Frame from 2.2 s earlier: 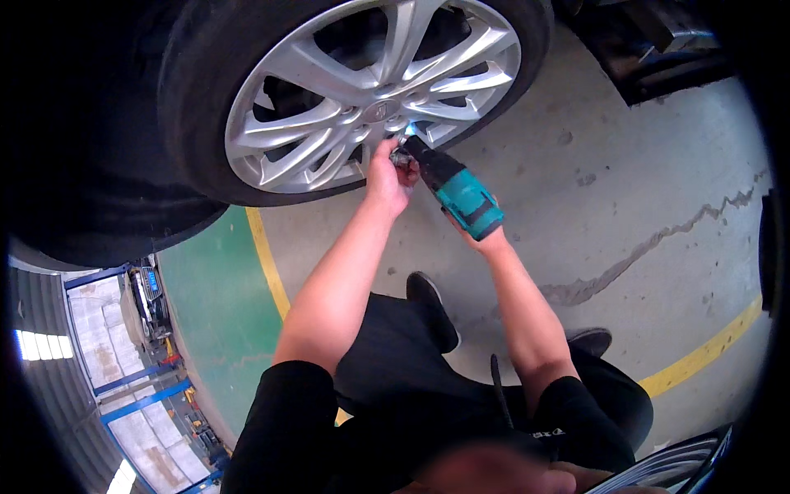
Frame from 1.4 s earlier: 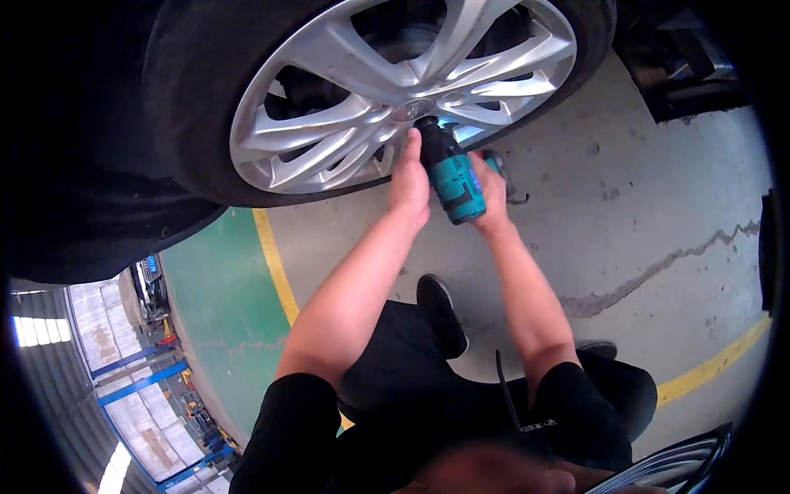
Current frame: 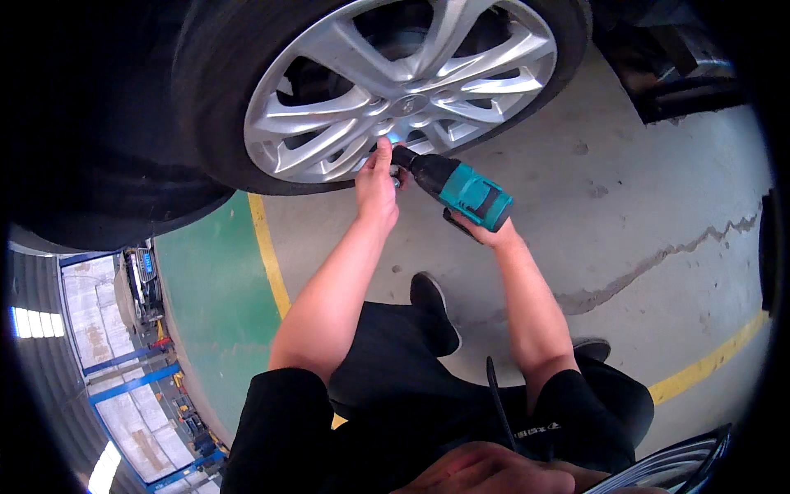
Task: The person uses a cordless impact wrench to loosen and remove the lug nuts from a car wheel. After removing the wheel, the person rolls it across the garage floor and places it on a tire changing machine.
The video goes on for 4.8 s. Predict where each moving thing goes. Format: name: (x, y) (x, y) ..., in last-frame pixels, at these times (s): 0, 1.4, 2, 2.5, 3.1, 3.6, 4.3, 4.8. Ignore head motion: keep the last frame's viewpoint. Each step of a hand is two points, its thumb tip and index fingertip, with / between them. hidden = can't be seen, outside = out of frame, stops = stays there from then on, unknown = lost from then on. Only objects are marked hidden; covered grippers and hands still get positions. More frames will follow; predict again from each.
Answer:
teal cordless impact wrench: (460, 188) (475, 172) (404, 184) (405, 180) (411, 185) (470, 181) (501, 182) (421, 186)
handful of chrome lug nuts: (396, 182) (374, 185) (370, 190) hidden hidden (387, 169) (376, 171) (382, 177)
left hand: (381, 138)/(402, 148) (378, 152)/(387, 154) (365, 159)/(372, 155) (365, 137)/(381, 139) (372, 133)/(387, 135) (380, 134)/(399, 139) (403, 163)/(411, 162) (381, 138)/(395, 147)
right hand: (451, 215)/(453, 192) (462, 209)/(447, 190) (412, 186)/(421, 166) (405, 187)/(417, 168) (418, 195)/(425, 172) (451, 210)/(452, 194) (480, 215)/(475, 194) (412, 202)/(413, 177)

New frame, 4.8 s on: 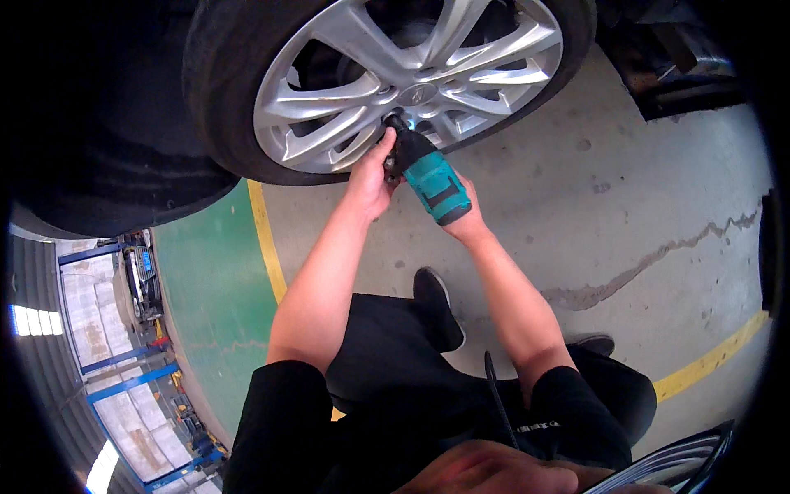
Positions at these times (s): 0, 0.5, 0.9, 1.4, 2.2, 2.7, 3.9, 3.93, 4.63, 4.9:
right hand: (421, 192)/(421, 168) (414, 190)/(422, 171) (421, 182)/(429, 162) (407, 180)/(422, 143) (413, 179)/(427, 141) (412, 181)/(419, 148) (416, 175)/(422, 158) stops

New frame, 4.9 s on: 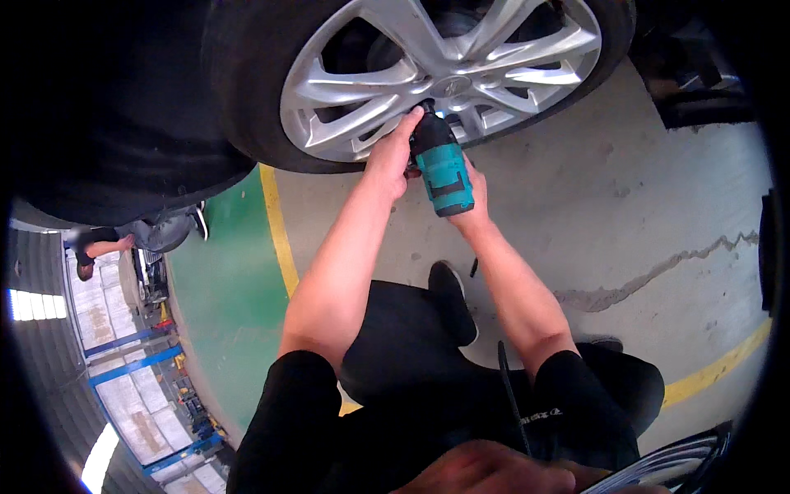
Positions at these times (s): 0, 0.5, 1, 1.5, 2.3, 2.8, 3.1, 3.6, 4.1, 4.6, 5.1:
teal cordless impact wrench: (442, 169) (432, 182) (431, 183) (442, 178) (451, 161) (449, 156) (489, 125) (469, 139) (440, 156) stops
left hand: (419, 111)/(425, 124) (411, 118)/(418, 133) (410, 118)/(426, 132) (405, 110)/(422, 124) (402, 103)/(413, 109) (406, 94)/(419, 101) (437, 82)/(452, 89) (419, 86)/(434, 101) (402, 91)/(424, 106) (399, 91)/(416, 106) (396, 93)/(414, 106)
right hand: (430, 171)/(436, 153) (429, 184)/(436, 166) (428, 188)/(434, 169) (427, 184)/(447, 149) (430, 172)/(439, 142) (455, 155)/(456, 135) (461, 145)/(459, 130) (466, 136)/(459, 129) (427, 164)/(437, 142) (429, 162)/(446, 140) (421, 165)/(434, 144)

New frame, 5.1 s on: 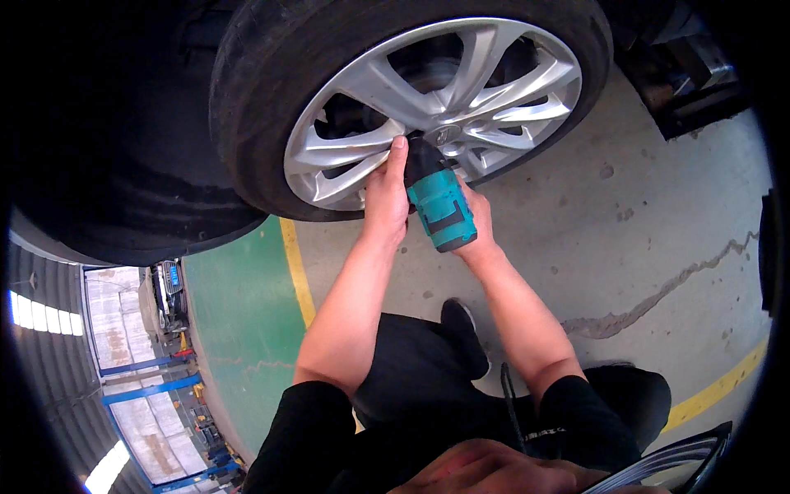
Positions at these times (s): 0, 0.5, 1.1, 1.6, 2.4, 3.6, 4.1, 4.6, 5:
teal cordless impact wrench: (438, 199) (438, 198) (437, 194) (434, 194) (435, 194) (466, 224) (454, 219) (442, 213) (448, 209)
handful of chrome lug nuts: hidden hidden hidden hidden hidden (411, 192) (401, 210) (397, 208) (404, 201)
left hand: (397, 140)/(417, 149) (396, 137)/(417, 149) (397, 139)/(415, 146) (402, 136)/(418, 144) (389, 142)/(419, 148) (405, 145)/(418, 157) (385, 195)/(404, 195) (381, 188)/(398, 198) (386, 182)/(403, 191)
right hand: (426, 207)/(438, 185) (422, 207)/(437, 185) (428, 205)/(445, 185) (430, 210)/(439, 183) (430, 206)/(448, 187) (455, 236)/(460, 209) (449, 229)/(456, 208) (444, 222)/(455, 200) (449, 220)/(458, 199)

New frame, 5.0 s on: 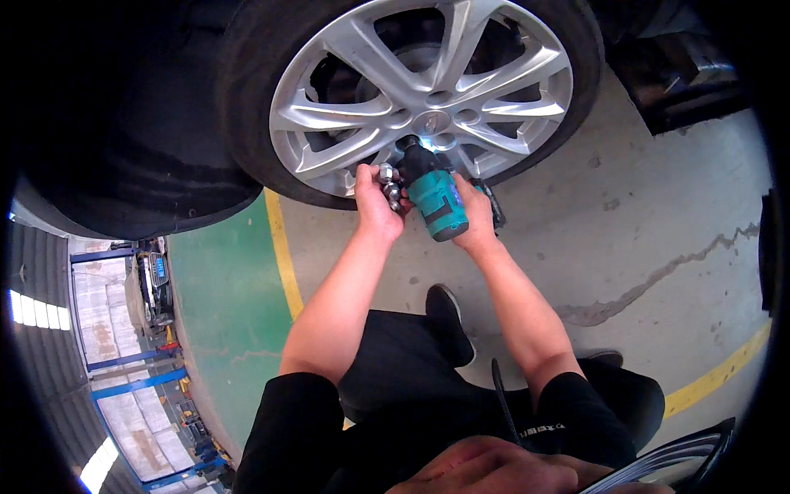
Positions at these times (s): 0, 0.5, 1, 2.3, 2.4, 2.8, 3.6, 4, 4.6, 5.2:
teal cordless impact wrench: (434, 194) (454, 234) (653, 245) (731, 240) (735, 242) (739, 248) (743, 252) (747, 258) stops
handful of chrome lug nuts: (390, 185) (408, 200) (559, 191) (707, 56) (704, 50) (696, 38) hidden hidden hidden hidden
left hand: (373, 166)/(390, 175) (397, 167)/(420, 168) (571, 155)/(574, 173) (703, 57)/(701, 46) (701, 51)/(699, 40) (699, 49)/(690, 29) unknown
right hand: (434, 205)/(444, 184) (451, 234)/(456, 218) (627, 264)/(628, 240) (700, 243)/(707, 230) (703, 242)/(712, 230) (713, 239)/(720, 234) (716, 246)/(726, 242) (693, 268)/(703, 264) (702, 119)/(712, 100) (689, 92)/(698, 73)

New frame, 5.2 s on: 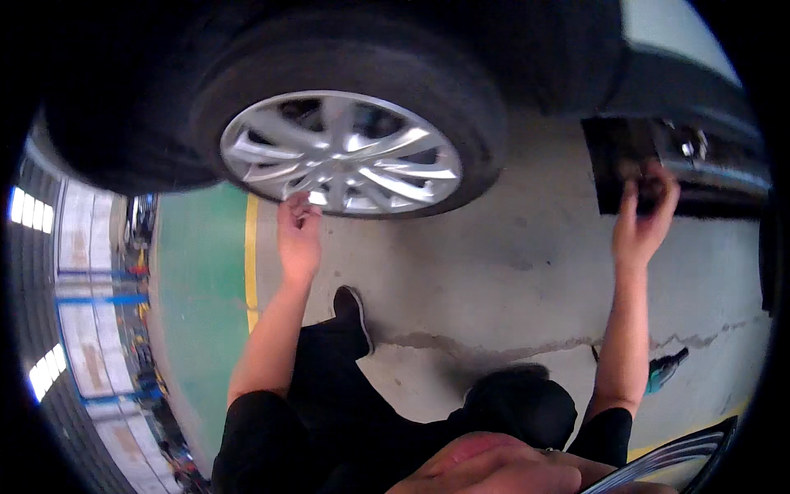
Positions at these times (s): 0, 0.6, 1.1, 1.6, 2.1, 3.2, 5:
car wheel with silver alloy rim: (339, 153) (352, 156) (345, 154) (329, 165) (330, 164) (308, 246) (170, 346)
single chrome lug nut: hidden (623, 250) (623, 250) (714, 228) (707, 144) hidden hidden
left hand: (321, 206)/(315, 193) (288, 95)/(304, 87) (251, 114)/(275, 105) (223, 130)/(248, 117) (233, 128)/(259, 116) (257, 307)/(280, 277) (225, 465)/(231, 468)
right hand: (622, 173)/(643, 153) (339, 139)/(374, 111) (608, 262)/(628, 256) (678, 226)/(684, 230) (670, 129)/(682, 121) (347, 303)/(355, 281) (156, 346)/(162, 337)

